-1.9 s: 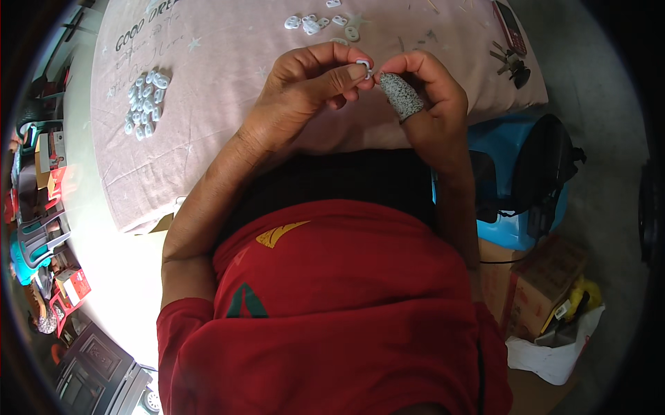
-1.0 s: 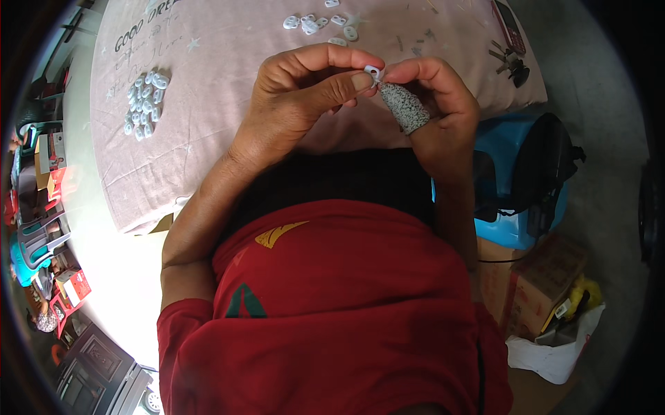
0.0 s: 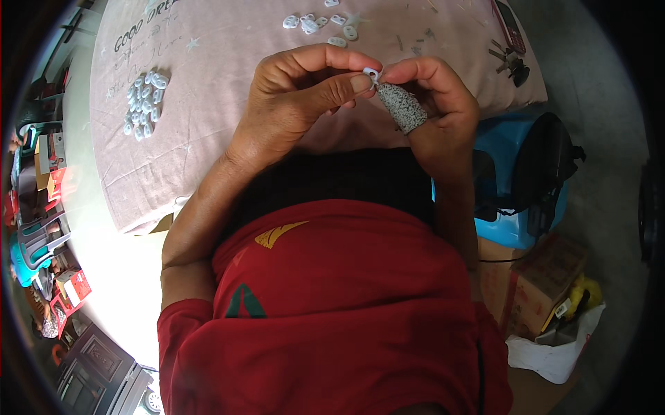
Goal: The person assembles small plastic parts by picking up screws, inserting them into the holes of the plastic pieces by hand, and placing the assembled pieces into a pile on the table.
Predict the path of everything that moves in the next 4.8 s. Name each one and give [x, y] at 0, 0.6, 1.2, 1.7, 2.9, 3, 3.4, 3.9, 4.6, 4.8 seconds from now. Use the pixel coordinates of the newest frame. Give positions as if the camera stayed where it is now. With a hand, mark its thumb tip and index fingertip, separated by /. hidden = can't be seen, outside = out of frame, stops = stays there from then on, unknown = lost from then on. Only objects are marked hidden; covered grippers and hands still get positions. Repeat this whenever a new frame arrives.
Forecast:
white plastic piece with holes: [371, 75] [369, 79] [367, 80] [366, 81] [351, 78] [351, 80] [348, 81] stops
right hand: [393, 97]/[390, 77] [389, 99]/[387, 77] [389, 98]/[390, 78] [385, 101]/[386, 79] [379, 92]/[370, 77] [378, 95]/[371, 80] [369, 93]/[364, 80] [377, 91]/[366, 77] [362, 95]/[358, 83] [364, 95]/[359, 84]

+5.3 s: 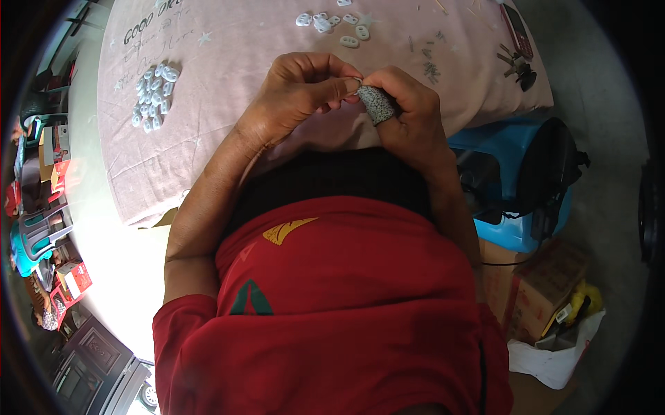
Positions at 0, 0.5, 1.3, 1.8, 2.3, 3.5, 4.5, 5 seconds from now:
white plastic piece with holes: [357, 84] [356, 80] [345, 66] [340, 58] [348, 60] [351, 63] [357, 67] [357, 69]
white oval plastic cover: [349, 41] [349, 41] [349, 41] [359, 52] [374, 62] [371, 61] [368, 64] [366, 68]
left hand: [356, 85]/[359, 82] [352, 78]/[356, 77] [339, 66]/[346, 63] [330, 55]/[339, 52] [338, 58]/[348, 54] [344, 63]/[351, 61] [345, 65]/[351, 61] [351, 71]/[355, 65]
right hand: [373, 95]/[368, 85] [377, 95]/[370, 83] [397, 79]/[376, 56] [383, 59]/[369, 38] [389, 70]/[376, 56] [390, 73]/[375, 55] [387, 76]/[372, 57] [380, 79]/[369, 62]

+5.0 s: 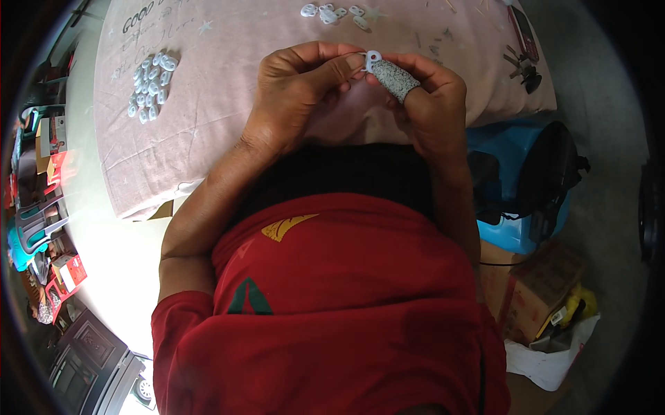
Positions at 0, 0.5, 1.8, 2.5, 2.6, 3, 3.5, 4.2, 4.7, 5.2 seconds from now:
white plastic piece with holes: [363, 61] [364, 65] [373, 72] [370, 78] [370, 78] [370, 77] [364, 78] [365, 69] [353, 58] hidden
white oval plastic cover: [373, 60] [369, 63] [377, 72] [373, 78] [373, 77] [373, 77] [366, 78] [368, 68] [355, 58] hidden
left hand: [357, 63]/[361, 57] [355, 64]/[361, 59] [366, 64]/[370, 71] [361, 70]/[368, 75] [361, 67]/[368, 73] [360, 71]/[366, 72] [357, 71]/[363, 69] [350, 61]/[360, 64] [332, 50]/[339, 52] [163, 46]/[157, 41]
right hand: [386, 73]/[375, 54] [383, 76]/[371, 57] [377, 88]/[381, 56] [380, 88]/[376, 57] [378, 88]/[376, 56] [370, 86]/[385, 72] [366, 81]/[387, 75] [365, 83]/[379, 65] [412, 70]/[410, 45] [439, 50]/[433, 31]

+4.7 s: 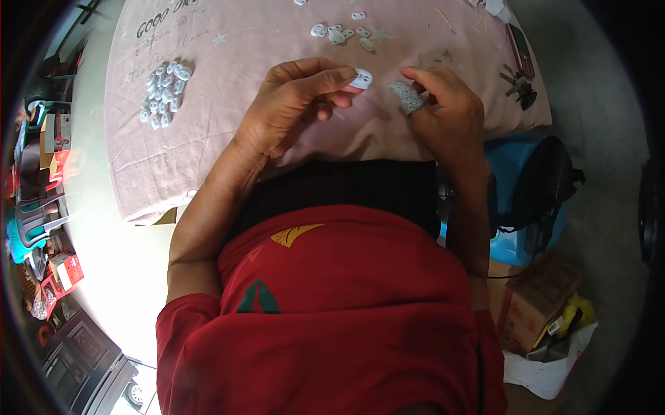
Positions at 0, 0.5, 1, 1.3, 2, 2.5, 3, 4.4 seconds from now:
white plastic piece with holes: hidden hidden hidden hidden [357, 36] [370, 71] [371, 72] [381, 86]
left hand: [341, 70]/[347, 73] [180, 55]/[173, 49] [327, 42]/[331, 27] [336, 52]/[337, 37] [347, 34]/[353, 29] [361, 68]/[367, 63] [365, 72]/[371, 67] [375, 85]/[383, 80]
right hand: [413, 90]/[412, 67] [439, 71]/[433, 53] [424, 64]/[427, 55] [425, 68]/[423, 53] [433, 68]/[432, 54] [426, 76]/[419, 59] [438, 77]/[430, 62] [398, 96]/[392, 82]

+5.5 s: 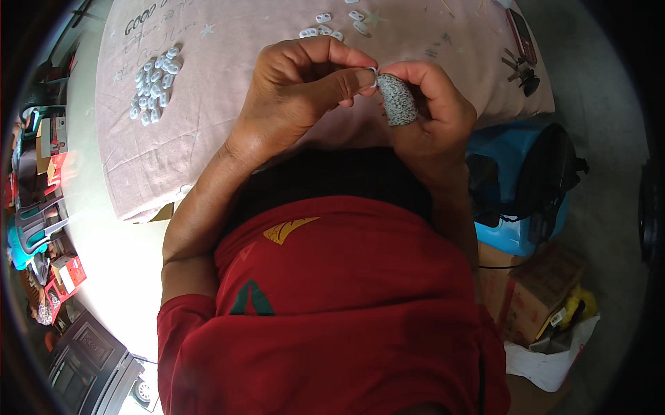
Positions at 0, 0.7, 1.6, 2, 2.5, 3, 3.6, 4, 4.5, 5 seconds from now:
white plastic piece with holes: [372, 77] [371, 74] [265, 60] [277, 60] [282, 63] [322, 74] [323, 81] [327, 88] [334, 76] [335, 79]
left hand: [367, 79]/[375, 71] [364, 74]/[373, 68] [254, 55]/[268, 49] [270, 70]/[279, 49] [272, 64]/[283, 50] [311, 73]/[320, 60] [316, 84]/[327, 70] [320, 90]/[328, 75] [326, 72]/[335, 64] [328, 76]/[336, 68]
right hand: [389, 84]/[390, 74] [396, 90]/[388, 68] [330, 97]/[305, 87] [323, 98]/[292, 92] [333, 87]/[320, 73] [361, 91]/[350, 75] [358, 98]/[346, 80] [356, 97]/[349, 86] [368, 89]/[353, 71] [374, 90]/[355, 72]

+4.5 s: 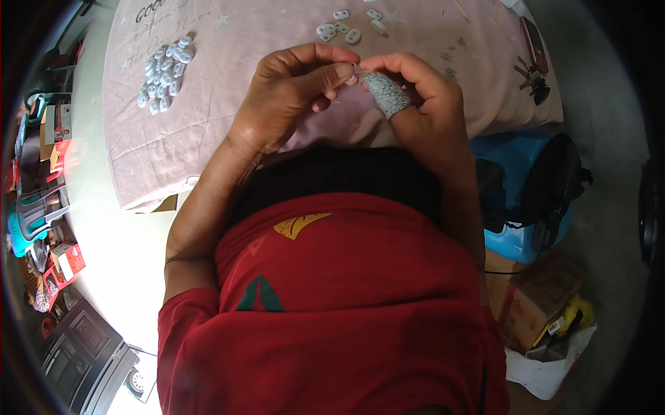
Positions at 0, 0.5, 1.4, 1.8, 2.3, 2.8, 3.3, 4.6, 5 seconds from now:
white plastic piece with holes: [353, 73] [353, 77] [354, 84] [351, 81] [351, 79] [353, 87] [352, 80] [343, 73] [342, 70]
white oval plastic cover: [353, 36] [353, 36] [353, 36] [353, 36] [353, 36] [353, 36] [353, 36] [354, 35] [375, 50]
left hand: [345, 68]/[355, 61] [347, 72]/[355, 65] [346, 80]/[356, 71] [346, 77]/[354, 68] [342, 75]/[353, 66] [348, 82]/[355, 73] [343, 75]/[352, 66] [331, 69]/[343, 59] [331, 67]/[344, 55]
right hand: [386, 88]/[372, 69] [391, 90]/[374, 71] [383, 89]/[374, 78] [379, 88]/[367, 75] [384, 91]/[370, 72] [379, 91]/[370, 78] [387, 88]/[374, 71] [381, 43]/[365, 21] [401, 65]/[392, 43]

